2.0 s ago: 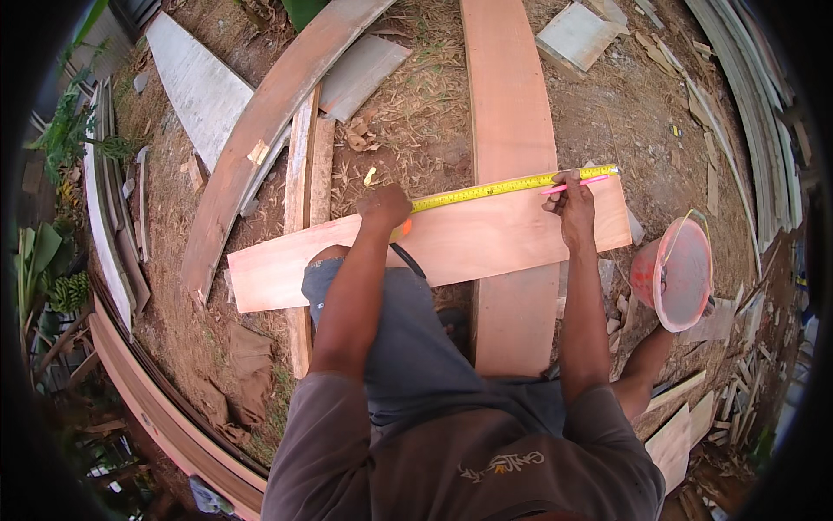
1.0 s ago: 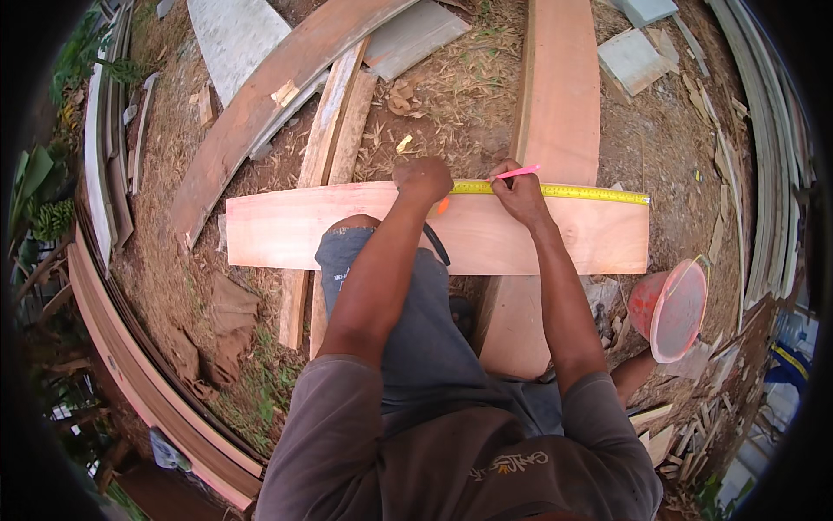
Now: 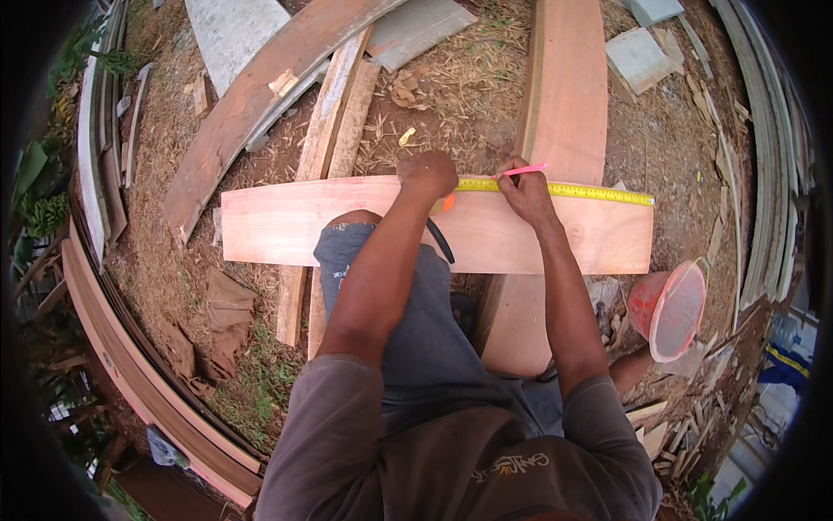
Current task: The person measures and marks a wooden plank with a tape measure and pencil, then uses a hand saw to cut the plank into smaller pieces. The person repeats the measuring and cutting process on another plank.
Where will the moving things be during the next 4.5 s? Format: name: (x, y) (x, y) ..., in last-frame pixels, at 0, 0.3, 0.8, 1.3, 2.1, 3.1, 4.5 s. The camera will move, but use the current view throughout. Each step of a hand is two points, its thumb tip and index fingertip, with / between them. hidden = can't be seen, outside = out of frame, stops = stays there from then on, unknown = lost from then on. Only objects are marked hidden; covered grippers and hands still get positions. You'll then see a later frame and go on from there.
orange tape measure with yellow tape: (446, 201) (446, 200) (445, 200) (438, 199) (373, 243) (413, 264) (396, 254)
pink pencil: (522, 171) (523, 170) (522, 170) (532, 180) (517, 270) (519, 249) (570, 289)
left hand: (447, 181)/(439, 174) (446, 182)/(437, 175) (443, 179)/(439, 173) (443, 181)/(436, 176) (437, 247)/(426, 246) (438, 246)/(433, 242) (451, 257)/(439, 256)
right hand: (501, 178)/(502, 176) (502, 178)/(502, 175) (501, 177)/(502, 176) (509, 174)/(509, 167) (516, 255)/(519, 239) (498, 252)/(501, 249) (548, 271)/(542, 261)

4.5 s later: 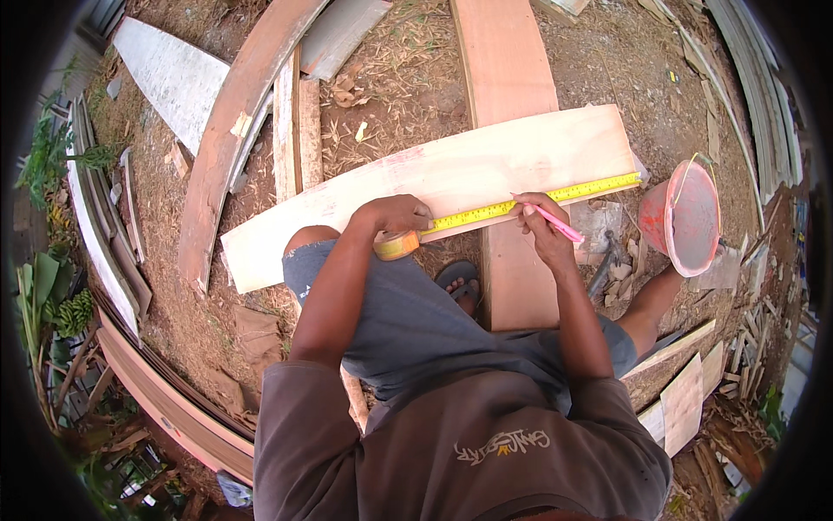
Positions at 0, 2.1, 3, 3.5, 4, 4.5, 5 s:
orange tape measure with yellow tape: (397, 244) (575, 409) stops
pink pencil: (554, 221) (618, 414) (590, 300) (552, 293) (554, 283) stops
hand saw with orange handle: hidden (645, 389) (551, 188) (521, 196) stops
left hand: (430, 226)/(421, 230) (466, 99)/(444, 84) (489, 129)/(487, 92) (512, 162)/(505, 113) stops
right hand: (525, 209)/(517, 202) (626, 398)/(634, 402) (584, 283)/(582, 260) (538, 288)/(562, 267) (542, 277)/(556, 269) stops

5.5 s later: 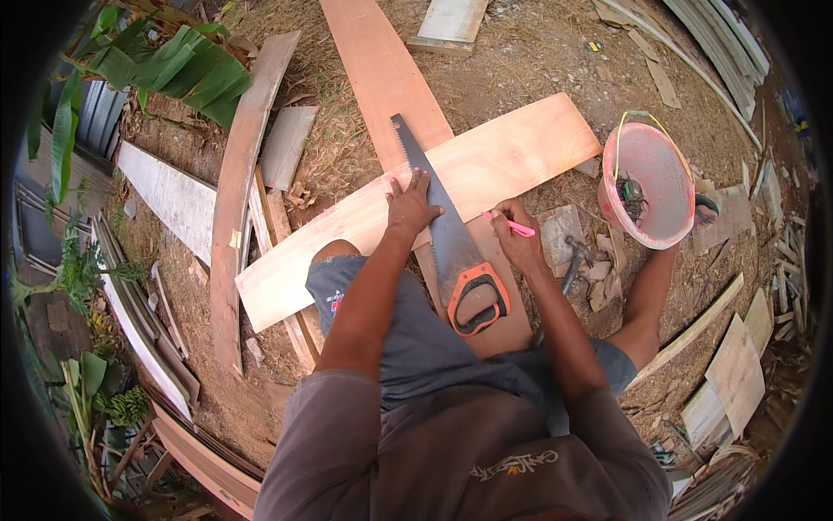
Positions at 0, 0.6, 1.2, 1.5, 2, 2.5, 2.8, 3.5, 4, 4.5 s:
pink pencil: (515, 227) (452, 165) (468, 185) (490, 220) (448, 156) (475, 198) (520, 249) (530, 283) (535, 304) (535, 304)
pale plywood plank: (419, 201) (419, 201) (419, 201) (419, 201) (419, 201) (419, 201) (419, 201) (407, 197) (427, 199) (440, 205)
hand saw with orange handle: (449, 232) (450, 231) (451, 230) (451, 230) (449, 230) (453, 231) (451, 231) (461, 237) (598, 243) (569, 247)
right hand: (494, 215)/(496, 212) (444, 165)/(441, 156) (458, 186)/(457, 182) (478, 221)/(477, 218) (442, 156)/(437, 150) (466, 199)/(463, 194) (515, 252)/(512, 241) (516, 297)/(529, 286) (622, 345)/(639, 306) (597, 336)/(614, 307)

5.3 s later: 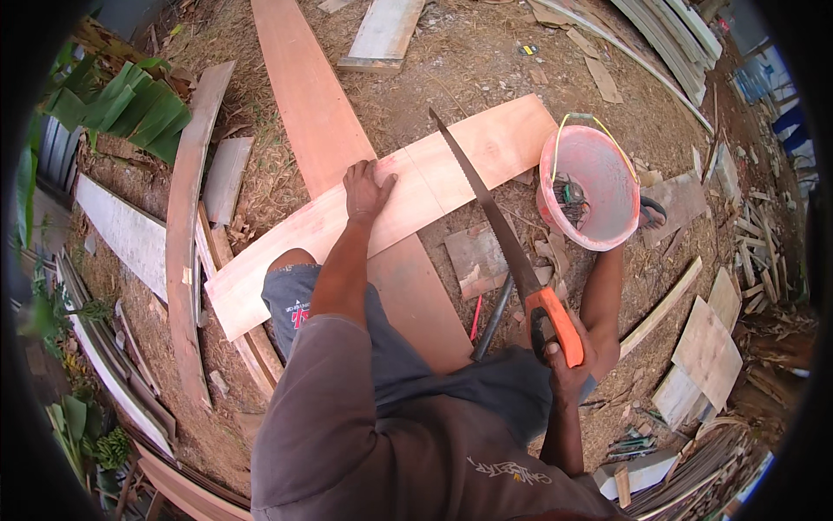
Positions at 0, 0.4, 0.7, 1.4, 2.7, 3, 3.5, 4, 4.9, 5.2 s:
pale plywood plank: (379, 206) (382, 213) (385, 224) stops
hand saw with orange handle: (512, 247) (464, 228) (441, 202) (432, 198) (464, 241) (405, 160) (412, 167) (422, 187) (467, 244) (403, 161)
left hand: (393, 178)/(374, 164) (381, 160)/(359, 147) (390, 157)/(358, 138) (395, 157)/(361, 138) (382, 157)/(367, 140) stops
right hand: (548, 342)/(567, 311) (501, 302)/(518, 268) (476, 269)/(489, 240) (468, 260)/(478, 229) (507, 316)/(522, 283) (449, 210)/(454, 185) (461, 218)/(466, 193) (460, 238)/(468, 211) (509, 317)/(524, 285) (443, 207)/(444, 179)

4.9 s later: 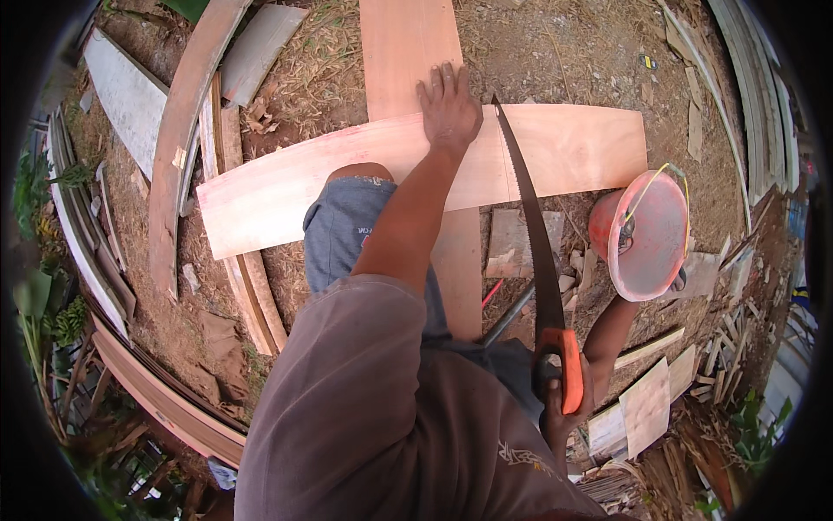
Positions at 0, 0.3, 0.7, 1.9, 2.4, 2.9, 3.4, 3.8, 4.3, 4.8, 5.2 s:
hand saw with orange handle: (543, 260) (514, 131) (527, 184) (543, 256) (549, 270) (544, 273) (545, 281) (532, 201) (532, 194) (523, 167) (519, 157)
right hand: (554, 358)/(577, 331) (537, 208)/(549, 177) (548, 273)/(567, 243) (557, 354)/(578, 316) (558, 372)/(580, 333) (552, 381)/(571, 342) (553, 380)/(570, 344) (546, 299)/(561, 266) (547, 285)/(561, 251) (541, 261)/(552, 229) (540, 255)/(548, 226)

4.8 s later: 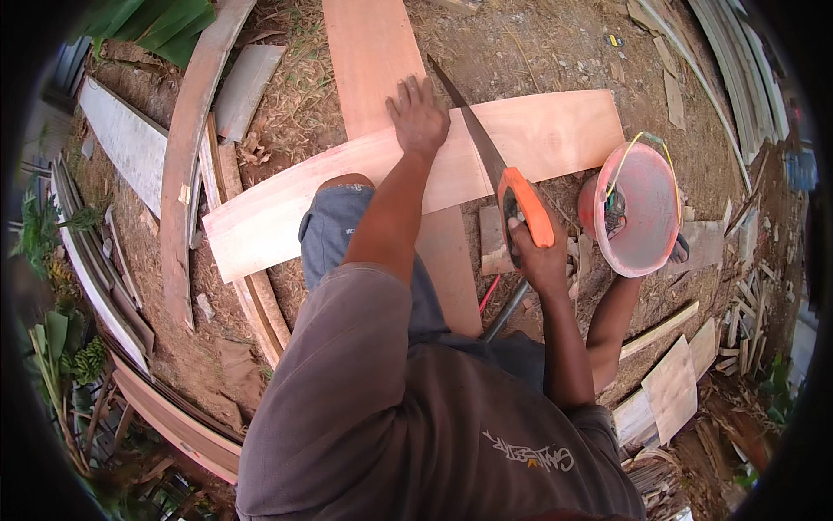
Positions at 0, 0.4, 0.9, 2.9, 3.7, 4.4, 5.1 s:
hand saw with orange handle: (491, 159) (485, 150) (518, 209) (513, 221) (519, 241) (531, 289) (497, 172)
right hand: (521, 245)/(529, 213) (519, 240)/(526, 211) (544, 300)/(557, 269) (537, 301)/(549, 264) (539, 331)/(553, 294) (551, 395)/(567, 357) (515, 248)/(525, 218)

